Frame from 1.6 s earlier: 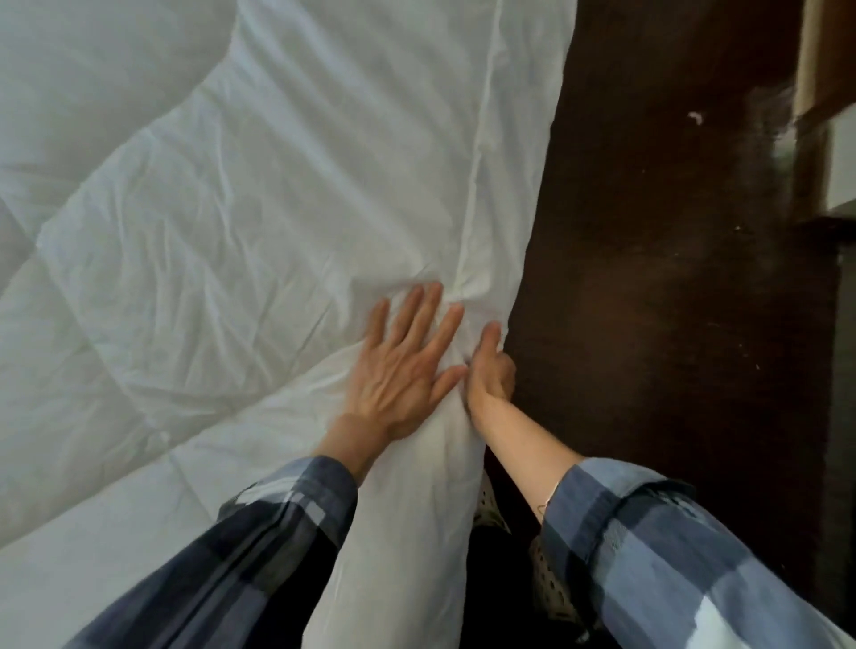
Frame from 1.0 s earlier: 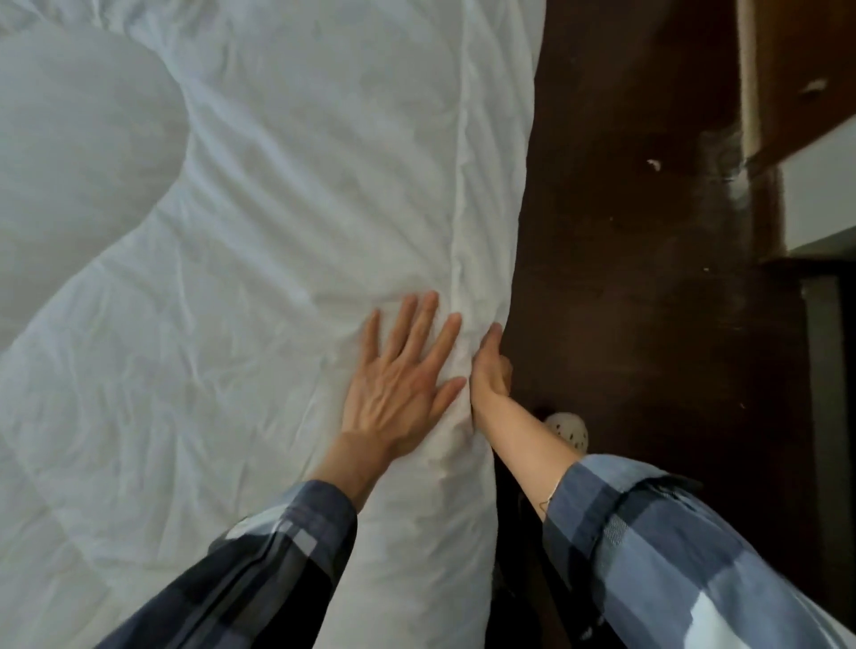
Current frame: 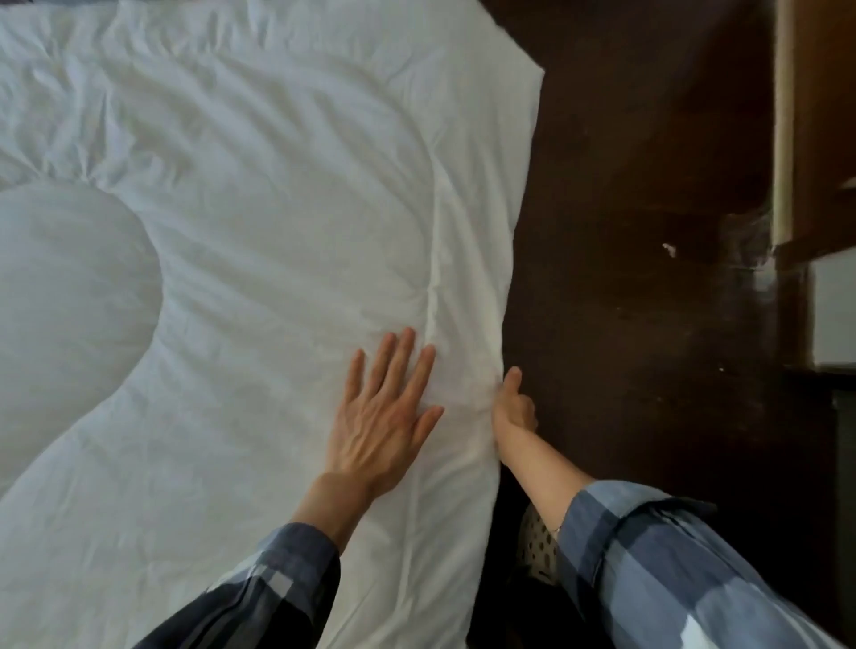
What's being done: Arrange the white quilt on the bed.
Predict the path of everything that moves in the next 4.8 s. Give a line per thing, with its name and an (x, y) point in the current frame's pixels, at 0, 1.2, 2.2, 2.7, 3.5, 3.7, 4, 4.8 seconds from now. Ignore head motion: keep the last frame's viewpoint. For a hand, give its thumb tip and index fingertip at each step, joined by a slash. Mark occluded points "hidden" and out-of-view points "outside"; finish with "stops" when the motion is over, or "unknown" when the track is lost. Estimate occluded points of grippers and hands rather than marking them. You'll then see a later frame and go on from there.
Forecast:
white quilt: (241, 308) (261, 163) (146, 69) (70, 113) (40, 134) (23, 117) outside outside
left hand: (435, 405)/(421, 347) (430, 127)/(416, 87) (349, 5)/(311, 2) (268, 24)/(229, 34) (182, 41)/(143, 66) (182, 43)/(147, 70) (145, 36)/(111, 61) outside
right hand: (515, 370)/(504, 405) (539, 159)/(525, 209) outside/(381, 55) (342, 56)/(379, 83) (216, 39)/(259, 79) (146, 24)/(185, 66) (186, 57)/(228, 84) (67, 40)/(122, 66)

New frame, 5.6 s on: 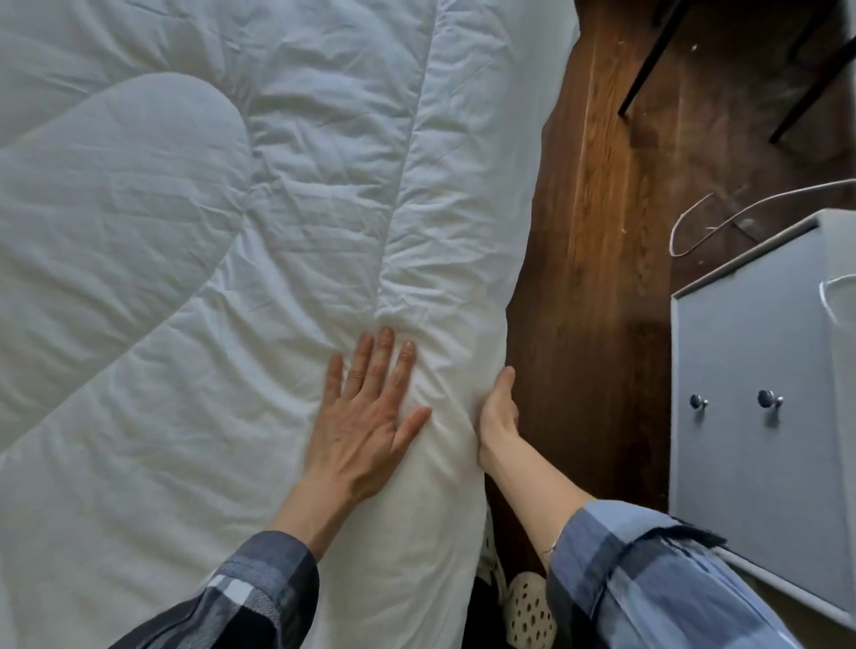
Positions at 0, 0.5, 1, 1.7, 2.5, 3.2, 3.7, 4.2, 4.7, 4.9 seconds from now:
white quilt: (254, 288) (276, 173) (295, 102) (329, 53) (340, 11) outside outside outside outside outside
left hand: (425, 403)/(403, 340) (428, 260)/(413, 214) (444, 168)/(430, 130) (476, 68)/(454, 26) outside outside outside outside outside outside
right hand: (507, 365)/(482, 400) (512, 339)/(495, 377) (530, 196)/(514, 235) (555, 113)/(544, 163) (568, 47)/(562, 101) outside/(568, 25) outside outside outside outside

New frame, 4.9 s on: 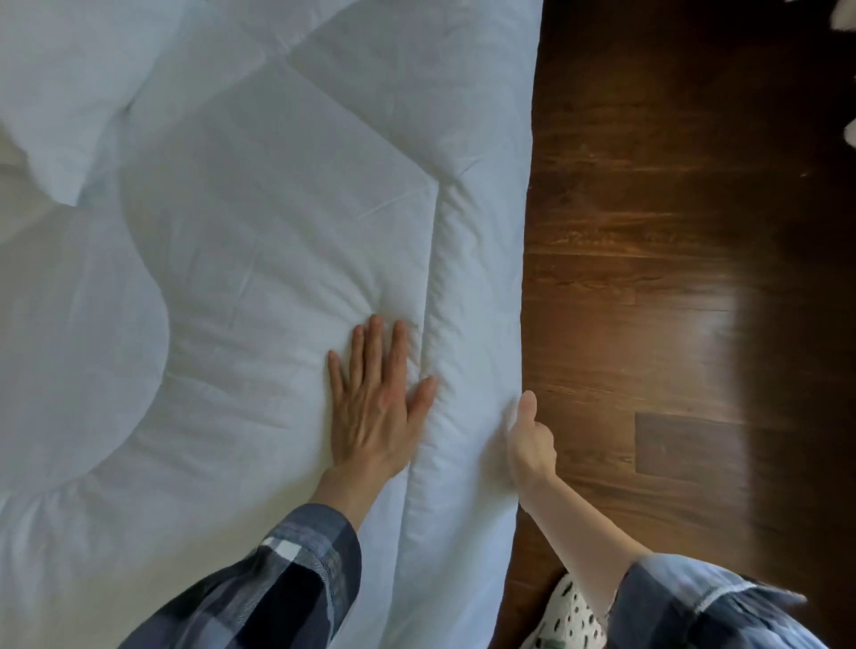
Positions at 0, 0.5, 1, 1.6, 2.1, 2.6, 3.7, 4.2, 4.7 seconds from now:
white quilt: (261, 301) (266, 254) (303, 144) (337, 59) outside outside outside outside outside
left hand: (426, 378)/(395, 327) (426, 319)/(399, 284) (450, 161)/(427, 130) (487, 73)/(463, 46) (490, 1)/outside outside outside unknown
right hand: (534, 395)/(521, 423) (531, 320)/(521, 361) (543, 184)/(530, 230) (552, 71)/(539, 123) outside/(536, 32) outside/(545, 25) outside unknown

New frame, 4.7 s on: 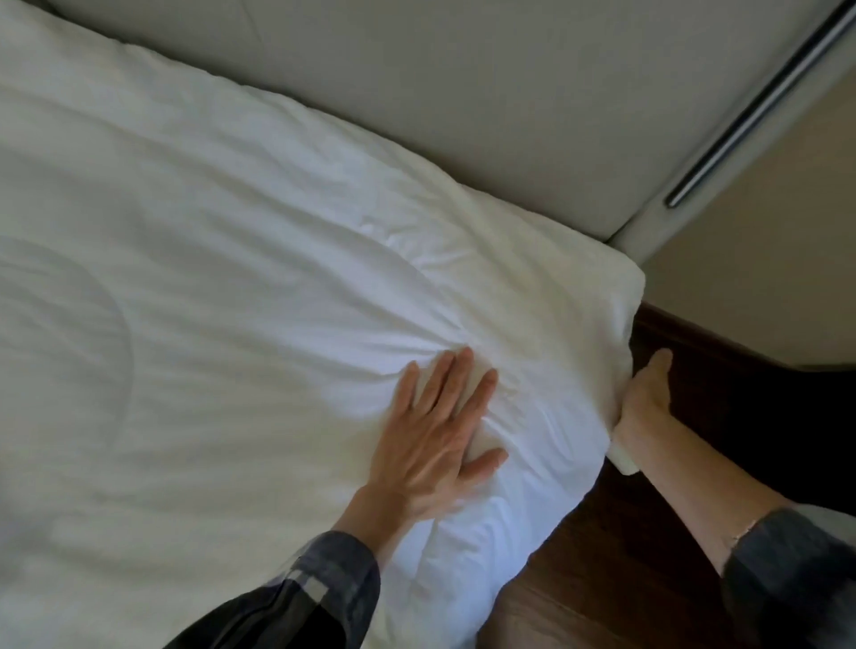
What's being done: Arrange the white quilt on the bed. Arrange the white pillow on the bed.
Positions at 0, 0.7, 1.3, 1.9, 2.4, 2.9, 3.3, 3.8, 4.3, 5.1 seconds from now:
white quilt: (267, 348) (194, 341) (129, 267) outside stops
white pillow: outside outside outside outside outside outside (82, 475) (189, 415) (190, 425) (192, 428)
left hand: (498, 448)/(484, 374) (457, 360)/(439, 310) (124, 511)/(108, 512) outside outside outside outside outside outside outside
right hand: (654, 350)/(623, 381) (502, 273)/(508, 250) (327, 249)/(334, 200) outside outside outside outside outside outside outside

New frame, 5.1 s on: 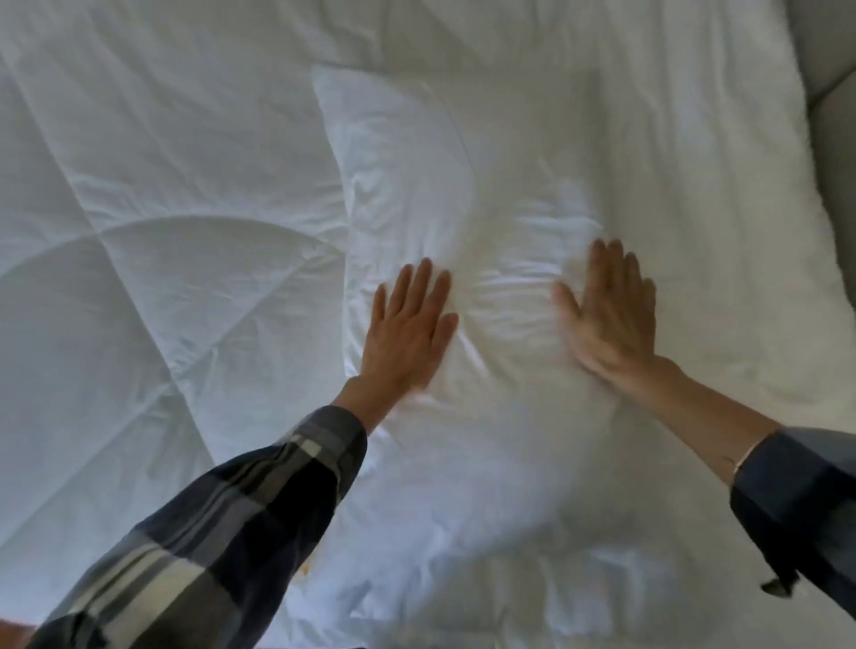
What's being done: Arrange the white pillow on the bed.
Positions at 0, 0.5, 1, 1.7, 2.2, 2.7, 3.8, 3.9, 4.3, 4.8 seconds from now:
white pillow: (481, 335) (493, 321) (486, 324) (488, 285) (578, 248) (741, 234) (756, 241) (763, 254) (774, 270) (721, 278)
left hand: (451, 314)/(443, 271) (462, 398)/(436, 344) (444, 321)/(418, 269) (384, 196)/(352, 213) (481, 127)/(431, 150) (653, 84)/(586, 133) (748, 275)/(735, 205) (734, 382)/(756, 290) (596, 373)/(622, 301) (505, 389)/(500, 390)
right hand: (560, 282)/(603, 247) (531, 352)/(574, 301) (514, 281)/(547, 230) (599, 172)/(609, 221) (722, 146)/(702, 196) outside (790, 205)/(841, 171) (793, 215)/(844, 189) (851, 262)/outside (749, 347)/(768, 331)

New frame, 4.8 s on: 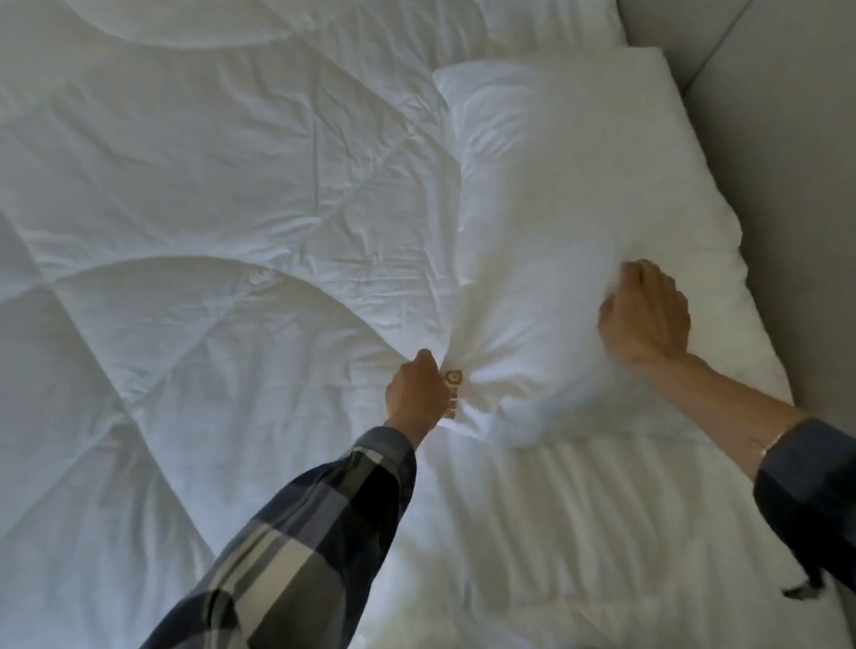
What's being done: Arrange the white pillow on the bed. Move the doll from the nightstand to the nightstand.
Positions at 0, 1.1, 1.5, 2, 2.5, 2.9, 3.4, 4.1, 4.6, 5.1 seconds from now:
white pillow: (582, 248) hidden hidden hidden hidden hidden hidden hidden hidden outside
right hand: (618, 302)/(631, 288) outside outside outside outside outside outside outside outside outside

